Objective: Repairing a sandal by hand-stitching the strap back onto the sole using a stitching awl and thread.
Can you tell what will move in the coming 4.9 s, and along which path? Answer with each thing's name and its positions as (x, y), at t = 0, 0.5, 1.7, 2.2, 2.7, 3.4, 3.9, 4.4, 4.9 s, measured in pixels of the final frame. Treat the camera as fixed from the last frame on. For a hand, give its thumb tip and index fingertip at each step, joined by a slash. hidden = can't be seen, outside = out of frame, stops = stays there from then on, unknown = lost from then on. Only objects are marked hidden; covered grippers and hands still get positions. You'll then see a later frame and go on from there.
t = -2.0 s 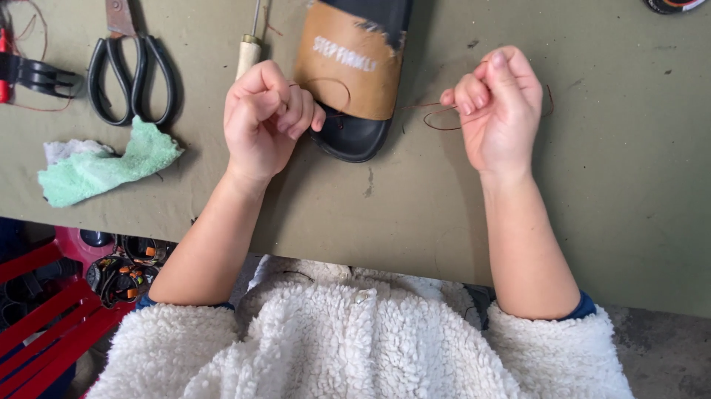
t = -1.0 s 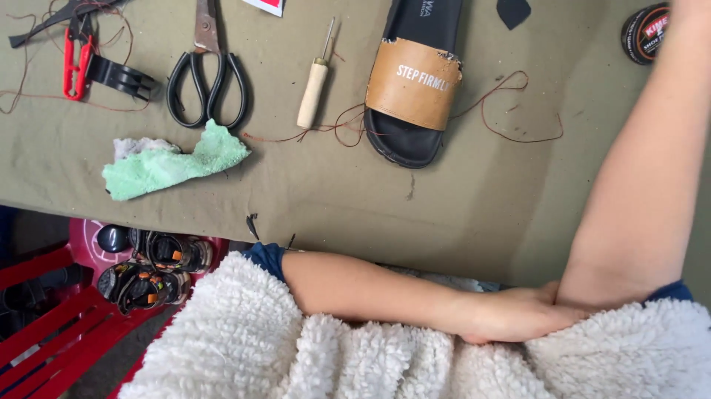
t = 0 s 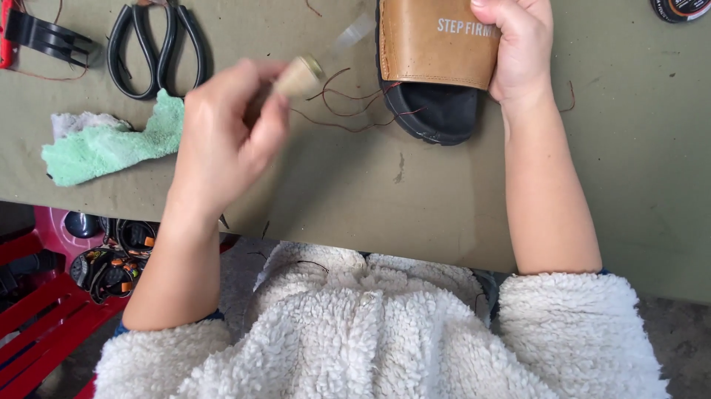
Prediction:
black slide sandal with tan strap: (438, 33) (435, 39) (436, 39) (438, 38) (457, 32) (430, 23) (420, 29) (419, 23) (421, 20)
wooden-handled stitching awl: (298, 78) (419, 107) (415, 101) hidden hidden (376, 91) (335, 94) (322, 84) (319, 82)
left hand: (279, 96)/(290, 82) (409, 126)/(395, 115) (403, 116)/(389, 108) (416, 95)/(416, 103) (414, 85)/(434, 84) (387, 88)/(355, 67) (365, 98)/(333, 60) (367, 83)/(319, 55) (366, 82)/(329, 65)
right hand: (475, 10)/(495, 13) (474, 15)/(496, 14) (474, 16)/(498, 22) (479, 14)/(501, 21) (509, 61)/(488, 33) (466, 73)/(458, 12) (461, 66)/(437, 10) (450, 53)/(440, 7) (450, 42)/(435, 11)

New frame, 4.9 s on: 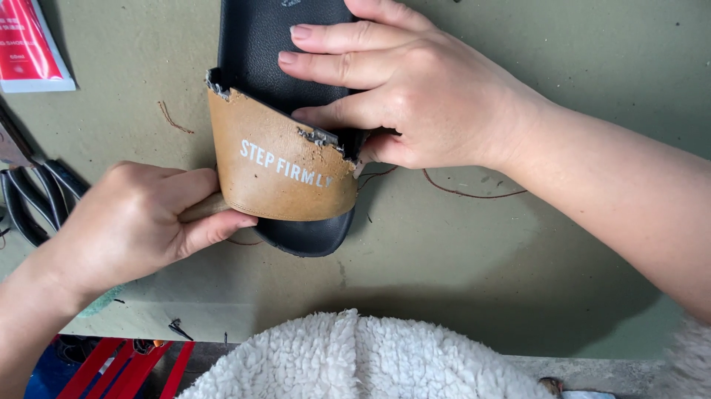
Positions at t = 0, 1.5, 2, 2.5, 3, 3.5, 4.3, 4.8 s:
wooden-handled stitching awl: (207, 206) (226, 224) (239, 228) (238, 233) (260, 237) (261, 239) (259, 232) (260, 231)
reddish-brown stitching thread: (455, 193) (455, 193) (455, 193) (455, 193) (436, 148) (401, 170) (472, 176) (515, 166)
left hand: (246, 221)/(190, 217) (273, 226)/(230, 258) (287, 231)/(243, 259) (283, 228)/(248, 260) (274, 243)/(228, 235) (274, 252)/(228, 235) (271, 248)/(231, 231) (268, 245)/(232, 228)
right hand: (347, 138)/(301, 122) (348, 116)/(307, 120) (351, 126)/(307, 120) (348, 148)/(283, 108) (400, 188)/(404, 184) (413, 179)/(420, 186) (622, 202)/(613, 221) outside/(707, 209)

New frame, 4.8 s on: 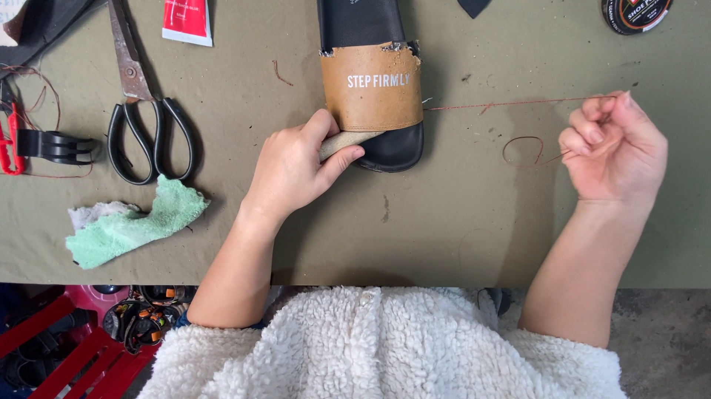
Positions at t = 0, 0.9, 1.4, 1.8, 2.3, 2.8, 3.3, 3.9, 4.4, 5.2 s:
wooden-handled stitching awl: (350, 140) (353, 139) (366, 139) stops
reddish-brown stitching thread: (511, 103) (571, 133) (571, 133) (571, 133) (571, 133) (504, 110) (451, 95) (434, 95) stops
left hand: (357, 148)/(327, 141) (359, 148)/(324, 153) (354, 140)/(327, 165) (355, 143)/(329, 164) (355, 144)/(333, 163) (355, 143)/(326, 162) (355, 143)/(329, 162) (351, 139)/(325, 165) (351, 135)/(336, 167) (351, 132)/(340, 165)
right hand: (616, 96)/(611, 107) (475, 107)/(473, 80) (453, 117)/(462, 89) (487, 104)/(485, 100) (452, 123)/(459, 129) (624, 113)/(611, 116) (474, 95)/(473, 91) (439, 99)/(448, 94) (437, 98)/(452, 82) (433, 104)/(450, 90)

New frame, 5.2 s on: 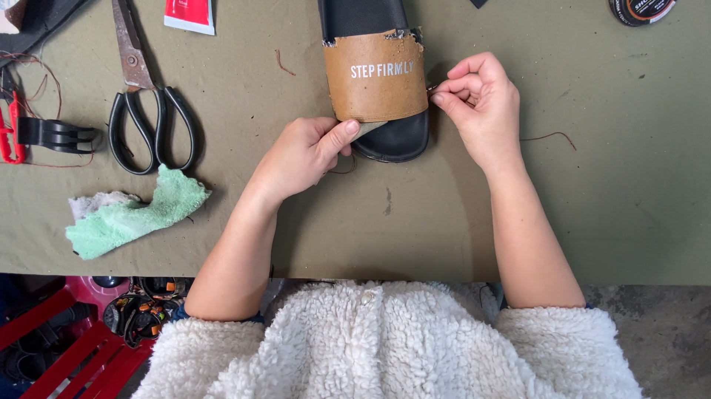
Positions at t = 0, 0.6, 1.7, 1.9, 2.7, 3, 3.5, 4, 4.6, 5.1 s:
black slide sandal with tan strap: (374, 68) (381, 62) (383, 68) (382, 72) (382, 79) (383, 76) (377, 81) (371, 86) (375, 75) (375, 71)
wooden-handled stitching awl: (367, 129) (381, 133) (389, 131) (399, 134) (400, 146) (391, 153) (391, 145) (382, 149) (365, 188) (329, 197)
reddish-brown stitching thread: (433, 89) (469, 53) (528, 138) (528, 138) (528, 138) (528, 138) (528, 138) (528, 138) (513, 133) (367, 119)
left hand: (353, 122)/(342, 156) (356, 118)/(371, 158) (392, 146)/(353, 155) (384, 139)/(368, 172) (381, 151)/(384, 185) (379, 139)/(399, 166) (391, 162)/(363, 173) (382, 172)/(354, 176) (357, 201)/(356, 225) (334, 215)/(321, 236)
right hand: (436, 95)/(453, 81) (470, 82)/(455, 81) (450, 101)/(448, 98) (452, 102)/(449, 101) (452, 105)/(445, 102) (451, 105)/(444, 103) (447, 105)/(438, 101) (440, 105)/(432, 101) (436, 105)/(445, 86) (416, 122)/(423, 117)

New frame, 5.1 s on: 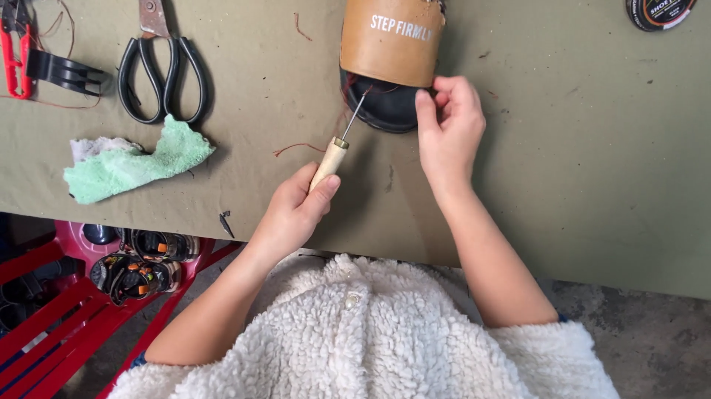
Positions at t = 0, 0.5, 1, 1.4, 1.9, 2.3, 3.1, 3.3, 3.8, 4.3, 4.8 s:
wooden-handled stitching awl: (332, 158) (318, 150) (321, 154) (277, 175) (245, 159) stops
reddish-brown stitching thread: (378, 90) (447, 117) (443, 116) (442, 117) (442, 117) (377, 92) (372, 98) (374, 104) (373, 101) (376, 102) (381, 103)
left hand: (335, 179)/(320, 199) (326, 169)/(301, 193) (327, 173)/(315, 197) (285, 195)/(260, 205) (308, 117)/(307, 114) (343, 96)/(340, 101) (346, 98)/(347, 99) (356, 110)/(356, 111) (343, 96)/(354, 100) (363, 105)/(366, 98) (372, 103)/(363, 107)
right hand: (426, 96)/(433, 91) (379, 46)/outside (419, 14)/(425, 4) (414, 16)/(417, 7) (400, 20)/(414, 12) (397, 18)/(411, 13) (398, 101)/(390, 94) (390, 96)/(375, 92) (389, 98)/(383, 98) stops

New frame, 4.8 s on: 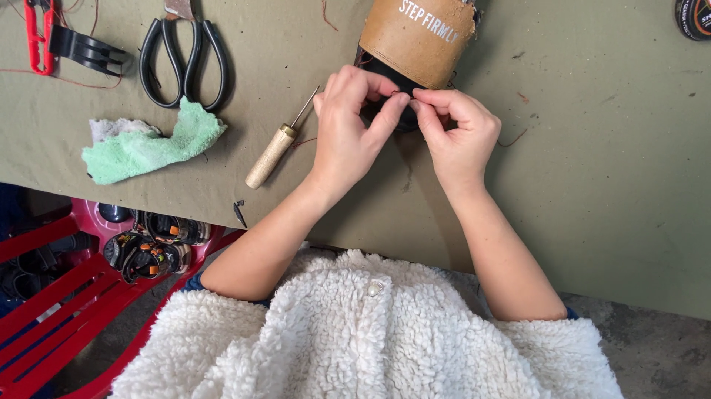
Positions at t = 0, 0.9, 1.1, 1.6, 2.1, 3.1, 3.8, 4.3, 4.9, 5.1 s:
reddish-brown stitching thread: (410, 99) (448, 87) (451, 94) (458, 96) (461, 96) (390, 108) (462, 104) (446, 106) (439, 100) (443, 97)
reddish-brown stitching thread: hidden (359, 63) (361, 67) (343, 114) (378, 82) (321, 32) stops
left hand: (402, 99)/(392, 103) (358, 69)/(351, 69) (354, 83)/(350, 89) (309, 161)/(314, 165) (374, 101)/(353, 105) outside (381, 103)/(385, 101) (434, 106)/(439, 109) (418, 101)/(439, 98) (417, 104)/(435, 92)
right hand: (419, 98)/(418, 95) (450, 121)/(466, 122) (453, 103)/(471, 107) (459, 115)/(461, 112) (462, 114)/(460, 118) (432, 114)/(426, 124) (463, 95)/(481, 101) (431, 116)/(455, 79) (438, 106)/(465, 64) (447, 98)/(488, 52)

